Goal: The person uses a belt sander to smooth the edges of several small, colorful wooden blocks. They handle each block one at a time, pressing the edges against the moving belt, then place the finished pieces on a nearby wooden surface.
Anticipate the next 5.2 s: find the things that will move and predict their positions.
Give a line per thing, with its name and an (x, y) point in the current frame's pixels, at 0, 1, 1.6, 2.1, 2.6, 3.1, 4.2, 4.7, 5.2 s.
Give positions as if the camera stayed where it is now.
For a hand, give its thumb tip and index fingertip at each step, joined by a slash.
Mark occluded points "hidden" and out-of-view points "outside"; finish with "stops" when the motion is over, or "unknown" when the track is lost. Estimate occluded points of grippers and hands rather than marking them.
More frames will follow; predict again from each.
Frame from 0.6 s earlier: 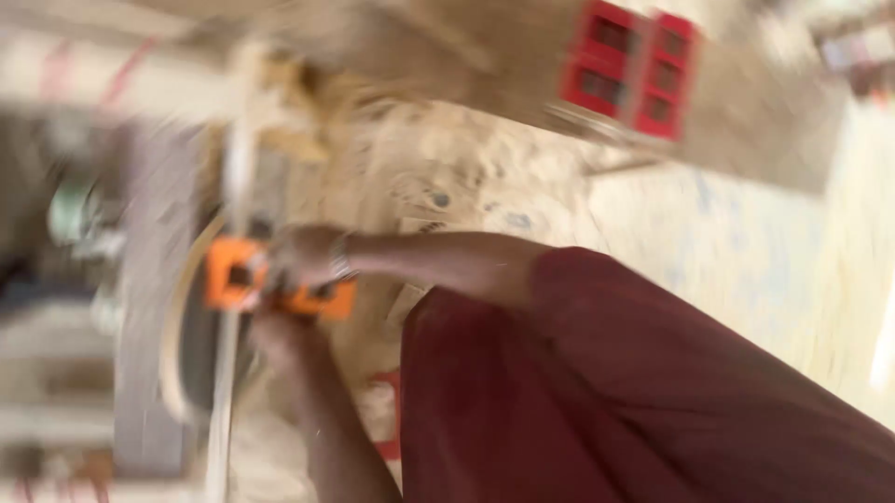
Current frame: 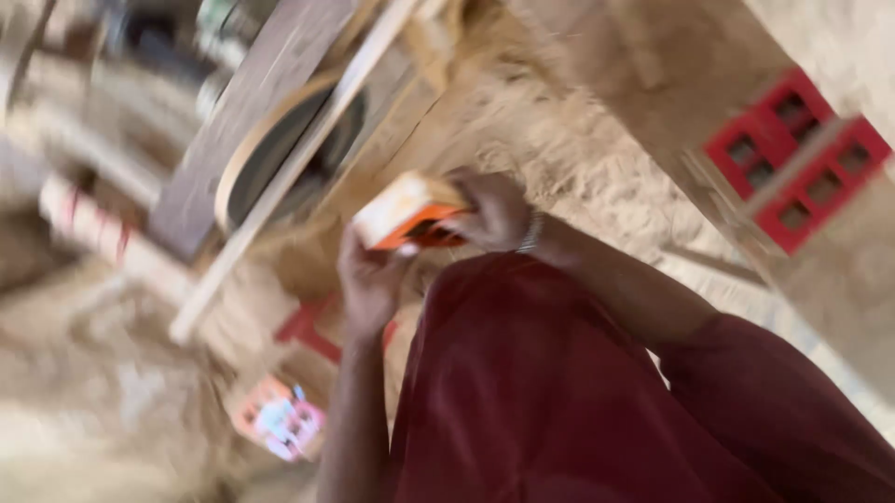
orange wooden block with three square holes: (413, 217) (372, 256) (323, 214) (370, 166) (400, 94) (432, 173) (385, 225) (371, 207) (425, 154)
left hand: (416, 249)/(391, 216) (351, 280)/(348, 271) (323, 239)/(320, 234) (369, 190)/(357, 189) (399, 117)/(394, 123) (429, 223)/(407, 210) (362, 230)/(374, 216) (350, 209)/(361, 204) (401, 154)/(402, 165)
right hand: (445, 225)/(442, 190) (401, 231)/(406, 229) (345, 165)/(361, 187) (400, 111)/(408, 133) (428, 30)/(433, 64) (467, 168)/(454, 138) (383, 202)/(385, 213) (357, 178)/(382, 197) (416, 123)/(430, 151)

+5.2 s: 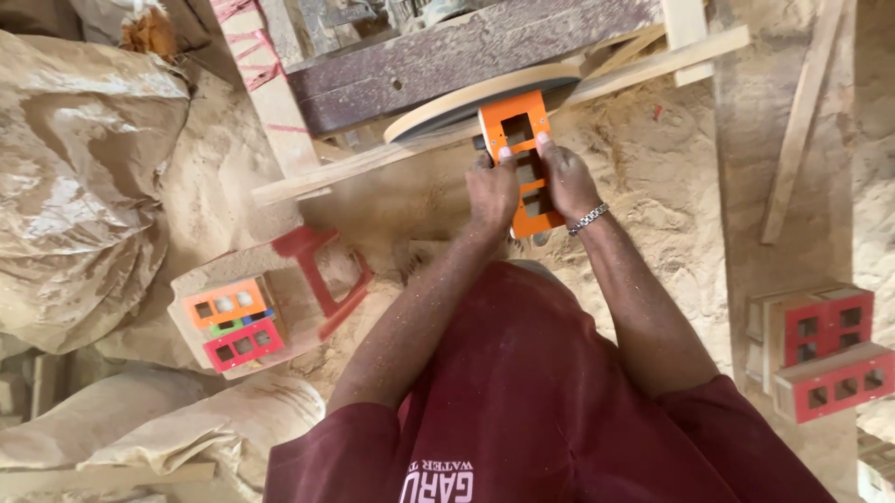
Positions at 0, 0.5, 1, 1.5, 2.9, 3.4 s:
orange wooden block with three square holes: (526, 163) (559, 145) (488, 198) (465, 112) (636, 44) (841, 313)
left hand: (507, 148)/(493, 154) (539, 132)/(523, 141) (458, 202)/(466, 201) (432, 128)/(444, 125) (592, 74)/(608, 66) (670, 286)/(680, 268)
right hand: (546, 135)/(530, 163) (569, 131)/(558, 151) (508, 204)/(521, 171) (522, 96)/(500, 106) (700, 38)/(665, 36) (874, 361)/(890, 329)

